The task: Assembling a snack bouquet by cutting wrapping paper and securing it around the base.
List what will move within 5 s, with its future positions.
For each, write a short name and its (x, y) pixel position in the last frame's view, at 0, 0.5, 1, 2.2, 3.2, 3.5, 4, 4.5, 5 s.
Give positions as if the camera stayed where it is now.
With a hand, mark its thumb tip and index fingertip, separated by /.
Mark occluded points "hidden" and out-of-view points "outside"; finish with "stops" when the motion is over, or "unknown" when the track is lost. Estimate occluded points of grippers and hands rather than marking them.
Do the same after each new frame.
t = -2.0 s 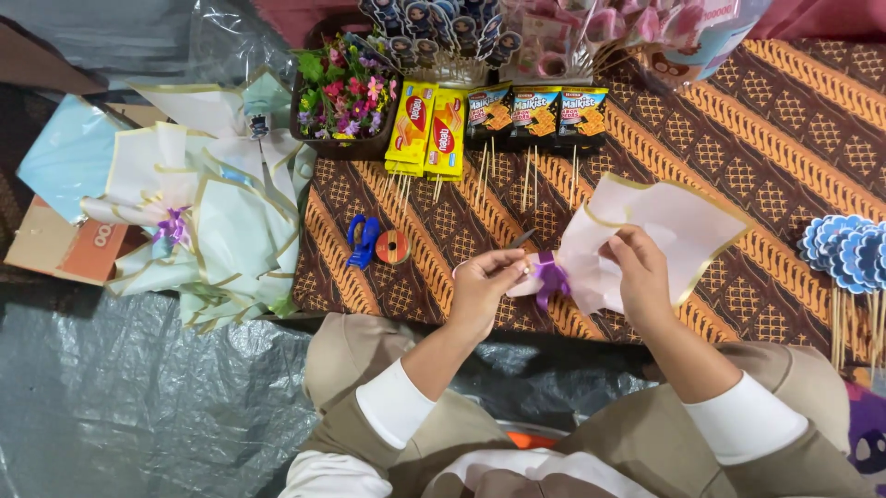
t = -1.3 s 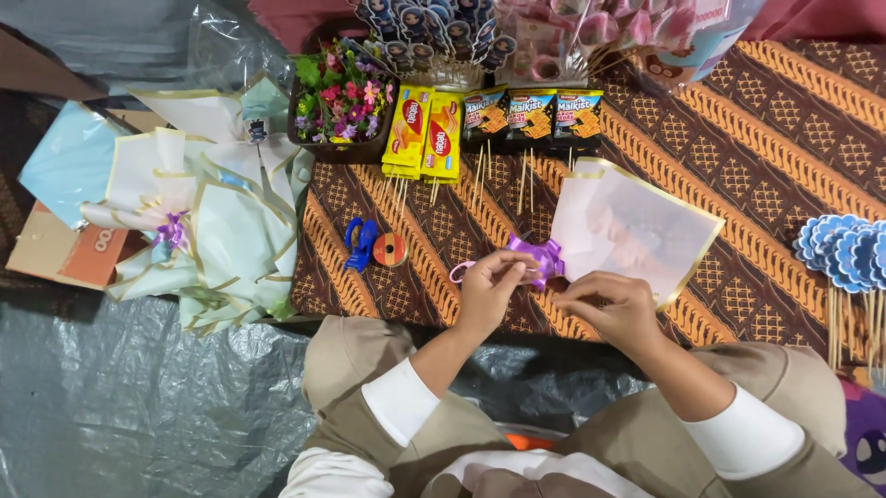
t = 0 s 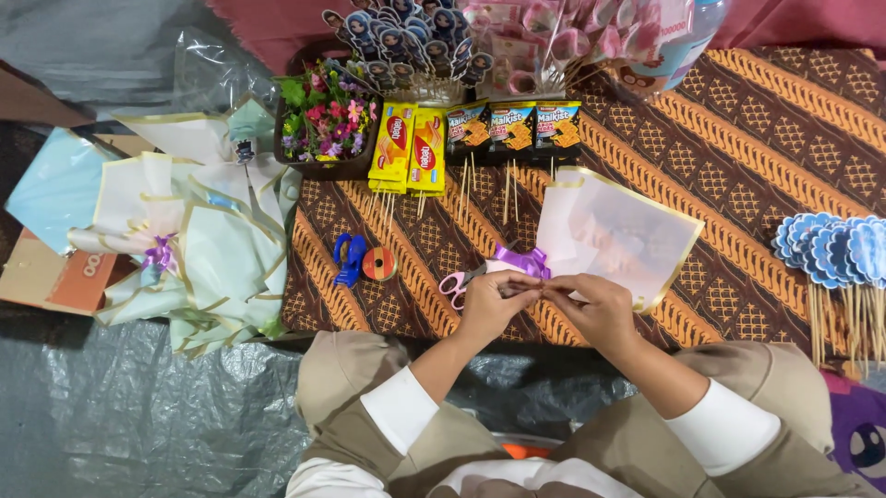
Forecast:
pink gold-edged bouquet wrapper with purple bow: (598, 245) (598, 245) (598, 245) (591, 251) (526, 196) (465, 164) (458, 156) (504, 162) (517, 168)
pink-handled scissors: (464, 281) (464, 281) (464, 281) (464, 281) hidden hidden hidden (408, 290) (398, 282)
left hand: (543, 296)/(542, 282) (542, 297)/(521, 278) (542, 299)/(535, 292) (533, 310)/(526, 260) (527, 289)/(524, 274) (491, 249)/(485, 252) (493, 268)/(472, 242) (506, 292)/(491, 260) (510, 272)/(503, 252)
right hand: (545, 290)/(546, 286) (537, 304)/(538, 295) (541, 307)/(543, 300) (528, 373)/(530, 373) (529, 371)/(530, 360) (531, 383)/(530, 370) (470, 331)/(474, 294) (426, 320)/(421, 303) (418, 324)/(405, 312)

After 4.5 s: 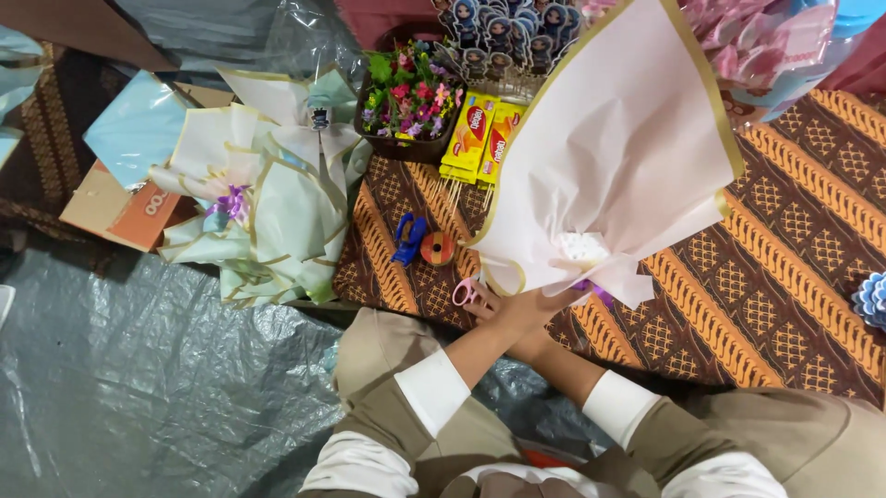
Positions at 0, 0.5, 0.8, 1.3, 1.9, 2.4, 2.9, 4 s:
pink gold-edged bouquet wrapper with purple bow: (602, 173) (614, 181) (591, 200) (522, 147) (488, 119) (515, 132) (649, 196) (608, 229)
blue tape dispenser: (408, 238) (408, 238) (408, 238) (408, 238) (410, 245) (478, 256) (757, 237) (717, 217)
left hand: (578, 303)/(565, 268) (587, 283)/(579, 263) (580, 273)/(574, 275) (553, 239)/(534, 236) (534, 214)/(523, 205) (560, 246)/(538, 212) (619, 304)/(607, 269) (604, 331)/(573, 298)
right hand: (476, 317)/(473, 299) (469, 319)/(458, 305) (536, 373)/(539, 356) (496, 303)/(497, 291) (405, 243)/(426, 232) (515, 240)/(532, 209) (767, 254)/(779, 212) (713, 240)/(729, 190)

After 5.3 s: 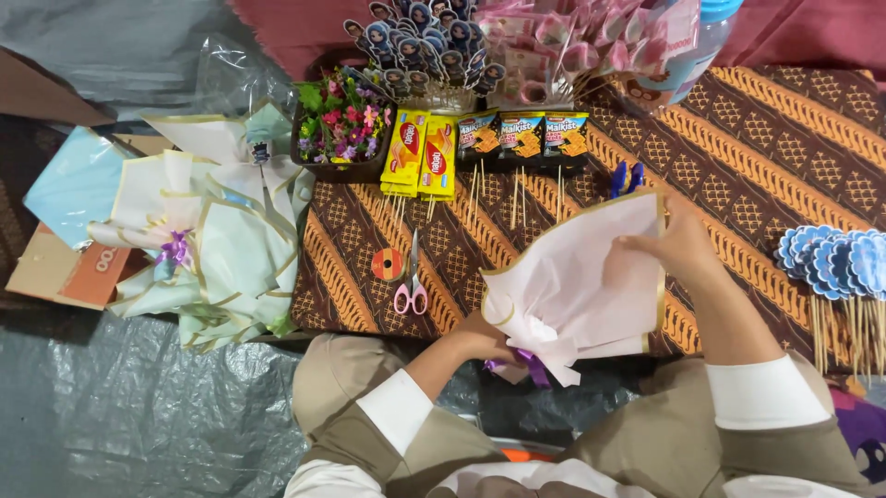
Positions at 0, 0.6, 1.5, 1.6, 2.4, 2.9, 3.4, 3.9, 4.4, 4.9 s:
pink gold-edged bouquet wrapper with purple bow: (574, 297) (588, 333) (586, 298) (586, 298) (591, 304) (568, 277) (563, 276) (564, 266) (557, 263) (551, 257)
left hand: (529, 364)/(516, 326) (527, 377)/(509, 358) (510, 361)/(503, 330) (509, 360)/(501, 330) (529, 372)/(524, 345) (541, 363)/(533, 329) (549, 365)/(536, 338) (550, 360)/(544, 334) (548, 358)/(542, 327) (547, 351)/(534, 315)
right hand: (622, 240)/(645, 196) (589, 287)/(561, 242) (701, 207)/(710, 177) (690, 209)/(704, 179) (737, 190)/(726, 209) (691, 210)/(695, 208) (675, 208)/(669, 227) (678, 208)/(674, 212) (677, 203)/(679, 204) (686, 205)/(677, 210)

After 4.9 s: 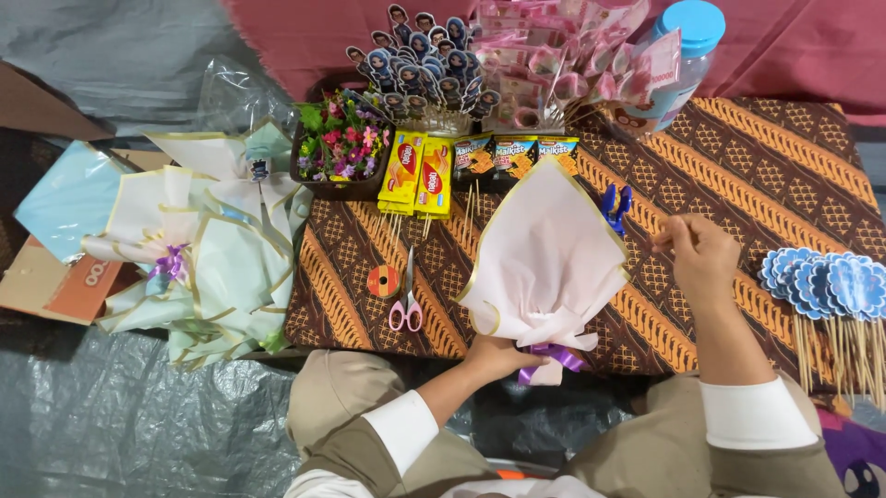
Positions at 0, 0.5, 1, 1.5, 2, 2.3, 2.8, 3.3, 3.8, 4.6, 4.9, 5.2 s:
pink gold-edged bouquet wrapper with purple bow: (545, 273) (538, 266) (487, 241) (477, 234) (479, 230) (481, 227) (482, 226) (481, 229) (478, 241) stops
pink rolled banknote cone: hidden hidden hidden hidden hidden hidden hidden hidden (527, 118) (511, 119) (534, 132) (510, 155)
left hand: (542, 364)/(529, 329) (539, 356)/(530, 328) (518, 319)/(507, 313) (514, 305)/(511, 310) (510, 305)/(506, 299) (511, 305)/(507, 297) (516, 304)/(509, 297) (512, 310)/(507, 296) (514, 316)/(505, 305) (518, 314)/(506, 303) (517, 316)/(507, 305) (516, 316)/(511, 308)
right hand: (674, 223)/(666, 227) (660, 225)/(676, 190) (573, 186)/(567, 177) (535, 146)/(534, 133) (539, 128)/(543, 134) (534, 122)/(545, 136) (541, 132)/(544, 139) (543, 136)/(544, 137) (543, 137)/(545, 140) (534, 135)/(535, 130) (534, 139)/(538, 127) (559, 142)/(558, 141)

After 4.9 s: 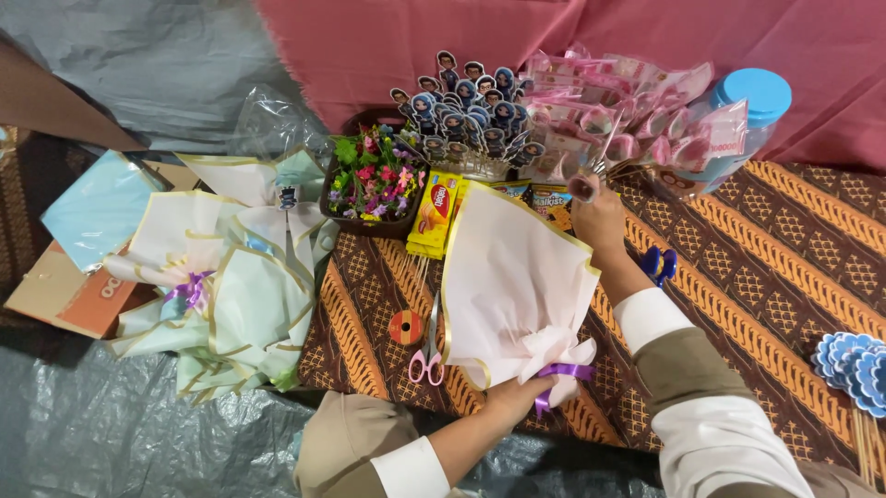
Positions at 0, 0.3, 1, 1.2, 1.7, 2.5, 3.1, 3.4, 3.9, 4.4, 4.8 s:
pink gold-edged bouquet wrapper with purple bow: (516, 296) (516, 295) (466, 303) (465, 302) (463, 301) (499, 327) (489, 335) (477, 342) stops
pink rolled banknote cone: (581, 187) (556, 210) (559, 215) (561, 216) (595, 215) (611, 327) (594, 336) stops
pink rolled banknote cone on a stick: hidden (675, 205) (577, 259) (563, 277) (671, 239) (654, 299) (680, 355) (613, 438) (593, 447) (591, 329) (627, 306)
left hand: (552, 382)/(539, 366) (550, 381)/(544, 369) (533, 362)/(520, 351) (531, 361)/(517, 351) (529, 362)/(518, 350) (538, 407)/(508, 374) (534, 427)/(516, 418) (599, 440)/(597, 394) (603, 429)/(603, 416) (582, 393)/(578, 359) (567, 389)/(581, 360)
right hand: (580, 193)/(585, 182) (609, 201)/(607, 200) (563, 217)/(575, 205) (557, 232)/(567, 210) (600, 214)/(603, 212) (620, 336)/(621, 333) (634, 368)/(631, 403) (603, 422)/(596, 410) (596, 413)/(583, 407) (614, 379)/(607, 385) (646, 366)/(660, 392)

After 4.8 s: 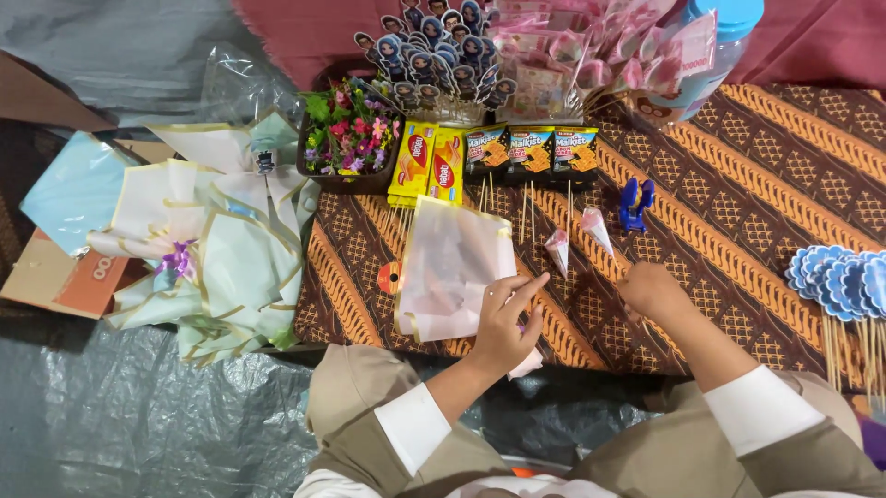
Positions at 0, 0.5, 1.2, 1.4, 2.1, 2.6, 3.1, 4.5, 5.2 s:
pink rolled banknote cone: (558, 250) (558, 250) (548, 248) (531, 278) (470, 243) (453, 224) stops
left hand: (539, 304)/(549, 273) (544, 309)/(564, 288) (532, 296)/(528, 272) (553, 298)/(518, 249) (506, 248)/(492, 243) (498, 237)/(485, 231) stops
right hand: (620, 290)/(635, 313) (564, 291)/(563, 274) (575, 282)/(567, 278) (571, 297)/(560, 293) (544, 145)/(541, 132) (539, 125)/(541, 129) (545, 125)/(543, 131) (538, 121)/(540, 127) (538, 126)/(542, 131)

